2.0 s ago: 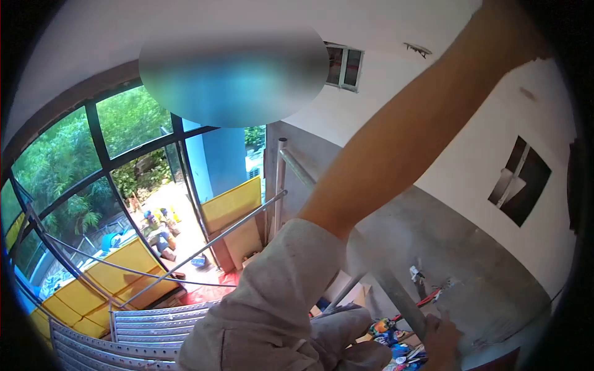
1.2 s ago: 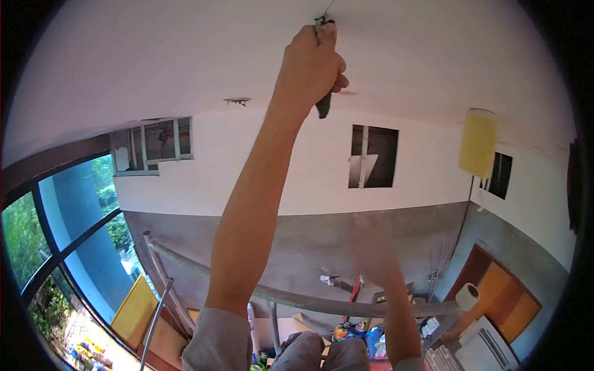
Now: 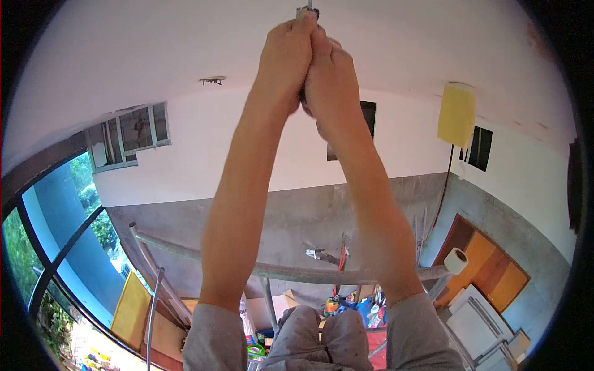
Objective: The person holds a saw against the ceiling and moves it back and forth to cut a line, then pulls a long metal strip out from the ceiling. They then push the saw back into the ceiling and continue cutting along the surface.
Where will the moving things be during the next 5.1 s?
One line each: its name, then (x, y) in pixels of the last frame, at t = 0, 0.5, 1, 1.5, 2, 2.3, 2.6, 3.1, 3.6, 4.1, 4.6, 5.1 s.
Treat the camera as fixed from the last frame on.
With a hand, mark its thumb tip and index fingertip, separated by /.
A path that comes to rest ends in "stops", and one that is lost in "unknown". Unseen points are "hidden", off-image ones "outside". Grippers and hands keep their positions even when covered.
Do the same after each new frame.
hand saw with black handle: (306, 51) (310, 45) (310, 30) (309, 43) (309, 58) (303, 50) (314, 76) (309, 64) (308, 54) (306, 50) (307, 50) (308, 65)
left hand: (310, 17)/(323, 34) (315, 7)/(325, 27) outside/(326, 16) outside/(325, 22) (301, 14)/(325, 35) (299, 8)/(319, 29) (300, 23)/(324, 44) (298, 15)/(322, 35) (299, 14)/(319, 35) (294, 9)/(319, 26) (297, 10)/(319, 24) (298, 24)/(320, 43)
right hand: (322, 31)/(296, 48) (321, 24)/(303, 50) (320, 13)/(303, 46) (316, 17)/(302, 48) (313, 30)/(306, 53) (309, 22)/(308, 41) (317, 44)/(307, 67) (313, 35)/(304, 59) (311, 32)/(300, 54) (307, 22)/(300, 52) (304, 27)/(302, 53) (309, 33)/(302, 61)

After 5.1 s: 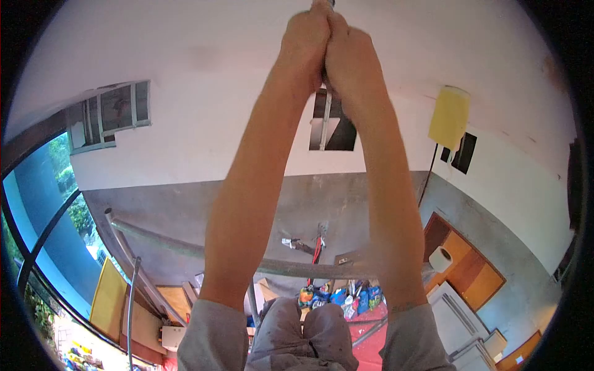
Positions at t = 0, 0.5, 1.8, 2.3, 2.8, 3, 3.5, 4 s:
hand saw with black handle: (326, 46) (323, 50) (320, 52) (317, 60) (314, 54) (309, 39) (314, 37) (313, 54)
left hand: (323, 1)/(340, 25) (320, 10)/(331, 26) (312, 7)/(328, 33) (311, 14)/(331, 34) (308, 10)/(328, 30) outside/(325, 20) (306, 2)/(327, 21) (307, 12)/(326, 33)
right hand: (337, 12)/(320, 41) (332, 22)/(315, 47) (326, 20)/(309, 36) (326, 31)/(312, 53) (319, 23)/(311, 47) (315, 10)/(307, 33) (316, 17)/(305, 42) (318, 28)/(305, 56)

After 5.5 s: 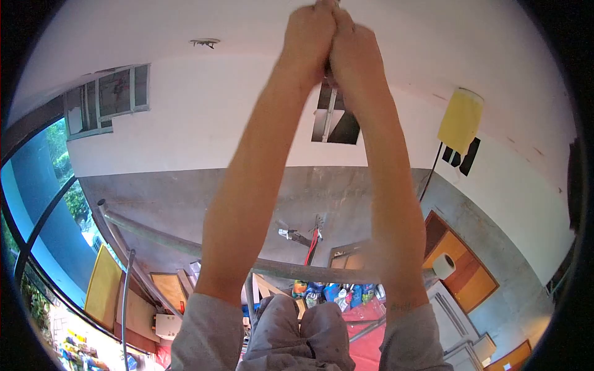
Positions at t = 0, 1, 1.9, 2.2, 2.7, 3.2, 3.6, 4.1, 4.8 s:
hand saw with black handle: (331, 41) (319, 12) (304, 7) (307, 7) (293, 11) (291, 1) outside (291, 6) (288, 5)
left hand: outside/(343, 18) outside/(327, 4) outside outside outside/(300, 2) outside outside outside (294, 5)/(287, 13)
right hand: (342, 2)/(324, 29) (346, 87)/(341, 93) (345, 203)/(347, 202) (338, 211)/(338, 209) (336, 211)/(335, 212) (329, 210)/(330, 210) stops

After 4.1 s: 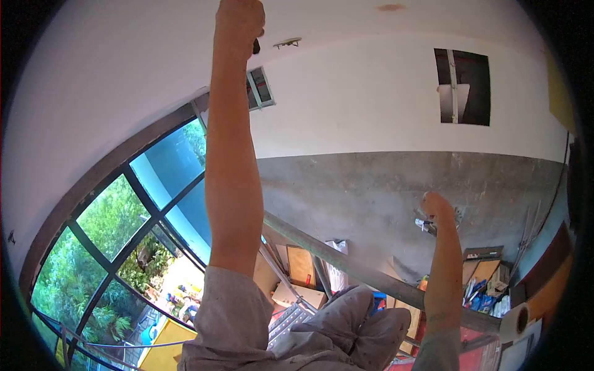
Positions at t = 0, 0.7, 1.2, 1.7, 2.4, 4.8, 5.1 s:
hand saw with black handle: (250, 19) (255, 15) (273, 36) (266, 27) (256, 9) (256, 10) (257, 3)
left hand: outside/(254, 7) (260, 12)/(263, 20) (274, 25)/(273, 25) (259, 4)/(271, 7) (298, 198)/(298, 195) (257, 204)/(257, 202) (259, 204)/(259, 202)
right hand: (425, 203)/(428, 206) (421, 202)/(426, 203) (424, 204)/(427, 204) (374, 129)/(376, 122) (238, 9)/(262, 6) (253, 10)/(272, 13) (249, 2)/(268, 6)

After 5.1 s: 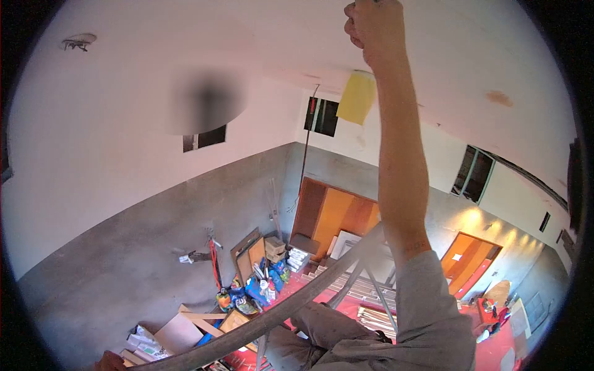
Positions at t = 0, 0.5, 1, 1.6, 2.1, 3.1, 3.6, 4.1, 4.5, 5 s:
hand saw with black handle: (378, 7) (376, 13) (373, 15) (359, 26) (353, 12) (345, 4) (338, 14) (349, 27) (352, 32) (357, 37)
left hand: (121, 361)/(117, 359) (112, 354)/(118, 362) (109, 353)/(113, 359) (107, 352)/(116, 364) (106, 352)/(115, 364) (75, 343)/(79, 352) stops
right hand: outside/(352, 1) outside/(351, 8) outside/(349, 10) (353, 23)/(338, 33) (343, 7)/(331, 16) outside (332, 19)/(321, 32) (343, 26)/(334, 37) (348, 29)/(341, 44) (353, 39)/(344, 52)

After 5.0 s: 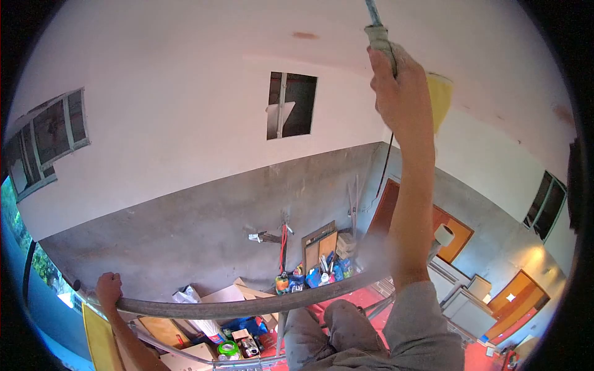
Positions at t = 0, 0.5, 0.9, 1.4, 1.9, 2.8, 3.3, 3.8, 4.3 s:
hand saw with black handle: (381, 45) (370, 18) (375, 38) (373, 19) hidden hidden (347, 19) stops
right hand: (373, 48)/(373, 61) (359, 29)/(363, 41) (366, 41)/(366, 56) (369, 29)/(375, 43) (348, 0)/(359, 14) (341, 3)/(346, 16) (340, 24)/(340, 36) (334, 29)/(337, 35) (334, 26)/(336, 43)

